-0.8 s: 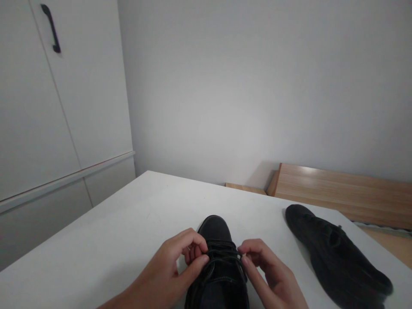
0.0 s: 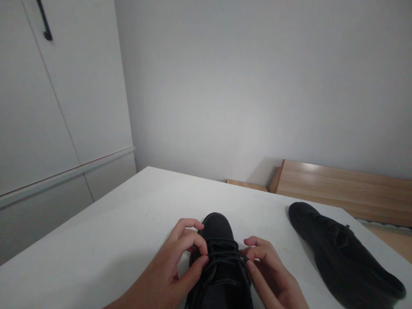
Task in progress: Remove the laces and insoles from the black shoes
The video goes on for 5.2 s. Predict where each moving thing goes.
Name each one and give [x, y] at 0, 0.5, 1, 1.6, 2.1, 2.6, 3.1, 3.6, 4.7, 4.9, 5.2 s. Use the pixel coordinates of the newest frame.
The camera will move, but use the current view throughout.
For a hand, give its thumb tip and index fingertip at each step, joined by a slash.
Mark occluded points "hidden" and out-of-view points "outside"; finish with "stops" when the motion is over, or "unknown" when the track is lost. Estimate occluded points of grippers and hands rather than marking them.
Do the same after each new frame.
left hand: [202, 256]/[206, 261] [205, 252]/[205, 261] [208, 263]/[208, 256] [205, 244]/[201, 252] [194, 241]/[196, 246] [193, 241]/[192, 247] [203, 251]/[206, 255] [205, 247]/[207, 254] [208, 250]/[209, 249] [208, 248]/[206, 254] [205, 251]/[204, 257]
right hand: [250, 261]/[245, 266] [252, 262]/[249, 269] [256, 258]/[251, 271] [257, 255]/[251, 267] [265, 253]/[265, 250] [270, 261]/[268, 258] [244, 256]/[236, 255] [240, 247]/[237, 256] [241, 257]/[237, 257] [239, 254]/[238, 258] [251, 256]/[249, 265]

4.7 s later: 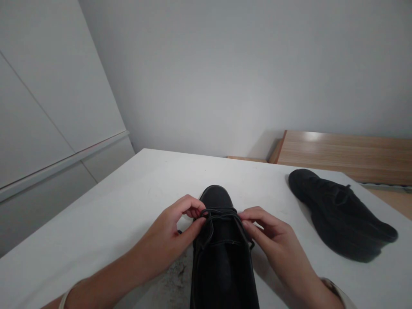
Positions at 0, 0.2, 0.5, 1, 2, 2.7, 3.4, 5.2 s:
left hand: [207, 217]/[208, 217] [206, 215]/[206, 220] [204, 218]/[203, 223] [201, 220]/[196, 225] [186, 194]/[183, 208] [192, 200]/[189, 237] [212, 212]/[212, 217] [74, 161]/[103, 180]
right hand: [240, 221]/[236, 221] [238, 218]/[237, 221] [250, 219]/[247, 227] [255, 221]/[255, 219] [266, 209]/[271, 211] [311, 207]/[280, 217] [245, 218]/[242, 221] unknown

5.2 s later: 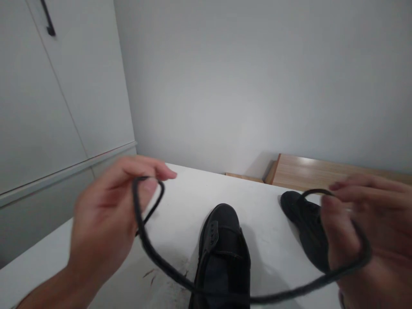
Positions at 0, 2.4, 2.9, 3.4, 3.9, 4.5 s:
black shoe: [222, 256] [222, 256] [222, 256] [222, 256] [215, 261] [144, 166]
black shoelace: [238, 299] [106, 243] stops
gray insole: hidden [197, 195] [132, 245] stops
left hand: [153, 176]/[163, 188] [102, 258]/[92, 225] [77, 284]/[95, 263] [124, 303]/[130, 269] outside/[197, 289] [140, 175]/[123, 172]
right hand: [326, 199]/[334, 199] [131, 247]/[130, 255] [190, 263]/[185, 275] [305, 215]/[301, 213] [281, 232]/[277, 238] [276, 239]/[273, 255]

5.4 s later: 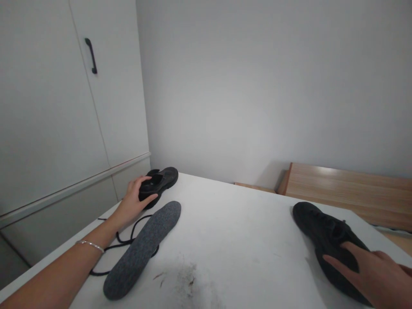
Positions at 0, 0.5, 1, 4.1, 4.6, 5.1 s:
black shoe: [292, 247] [267, 248] [239, 248] stops
black shoelace: [333, 226] [263, 227] [244, 236] [239, 244] [241, 242] [239, 244]
left hand: [156, 193]/[152, 179] [152, 191]/[153, 182] [147, 196]/[150, 179] [221, 249]/[225, 252] [224, 237]/[220, 240] [224, 240]/[224, 248]

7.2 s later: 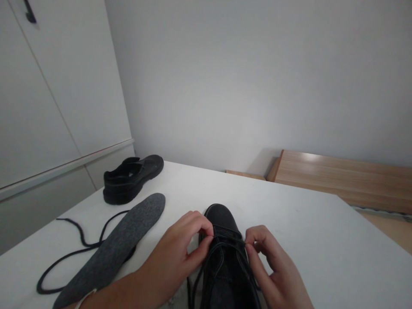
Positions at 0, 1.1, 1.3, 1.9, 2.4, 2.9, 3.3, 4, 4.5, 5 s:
black shoelace: [229, 243] [236, 232] [243, 232] [222, 230] [225, 232] [225, 233] [229, 233] [230, 237] [236, 228] [242, 216]
left hand: [209, 234]/[212, 242] [202, 227]/[195, 229] [200, 228]/[197, 229] [184, 203]/[179, 212] [203, 230]/[212, 224] [208, 228]/[214, 230] [209, 228]/[216, 233] [213, 235]/[222, 239] [200, 228]/[204, 225] [159, 187]/[158, 189]
right hand: [249, 243]/[246, 252] [285, 224]/[284, 218] [309, 225]/[309, 222] [269, 231]/[263, 223] [244, 237]/[237, 225] [247, 234]/[240, 232] [246, 232]/[242, 239] [243, 238]/[240, 246] [271, 231]/[289, 249] [336, 204]/[327, 206]

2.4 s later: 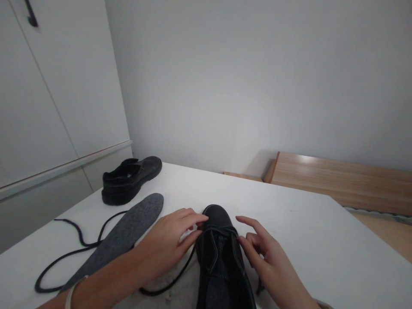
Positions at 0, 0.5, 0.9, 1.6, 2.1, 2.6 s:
black shoelace: [221, 231] [221, 232] [225, 232] [226, 236] [231, 227] [237, 214]
left hand: [200, 229]/[209, 223] [204, 227]/[211, 229] [206, 226]/[212, 231] [209, 233]/[218, 237] [197, 227]/[201, 224] [158, 188]/[157, 189]
right hand: [239, 235]/[233, 224] [242, 232]/[236, 231] [241, 230]/[238, 237] [238, 235]/[235, 244] [264, 229]/[280, 245] [324, 203]/[316, 205]

